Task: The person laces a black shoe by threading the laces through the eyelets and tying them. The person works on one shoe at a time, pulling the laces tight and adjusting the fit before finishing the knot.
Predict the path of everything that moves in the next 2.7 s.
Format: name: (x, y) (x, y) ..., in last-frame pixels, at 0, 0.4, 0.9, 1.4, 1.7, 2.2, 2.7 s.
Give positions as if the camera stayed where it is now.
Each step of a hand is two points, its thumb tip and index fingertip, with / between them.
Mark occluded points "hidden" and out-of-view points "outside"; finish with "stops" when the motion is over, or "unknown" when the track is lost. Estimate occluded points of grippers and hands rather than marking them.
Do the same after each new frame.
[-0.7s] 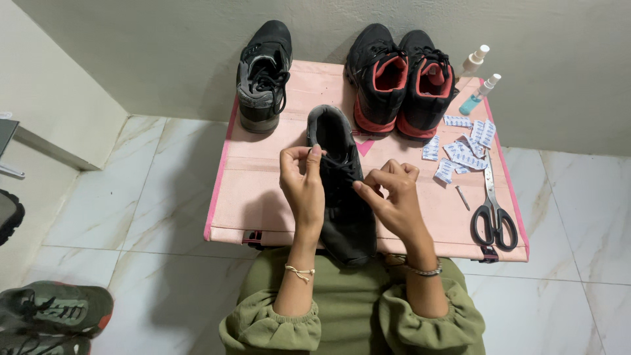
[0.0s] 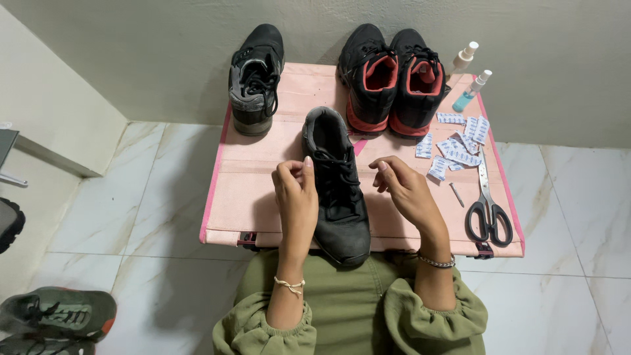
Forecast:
black shoe with gray lining: (336, 187) (316, 181) (319, 192) (333, 187) (333, 181) (339, 179) (351, 197)
left hand: (307, 159)/(301, 167) (353, 183)/(308, 157) (343, 220)/(338, 166) (336, 216)/(354, 166) (342, 212)/(349, 157) (366, 177)/(349, 149) (374, 199)/(366, 179)
right hand: (380, 162)/(370, 167) (342, 185)/(339, 189) (407, 161)/(398, 168) (413, 147)/(386, 158) (416, 149)/(399, 147) (472, 74)/(488, 66) (455, 72)/(466, 72)

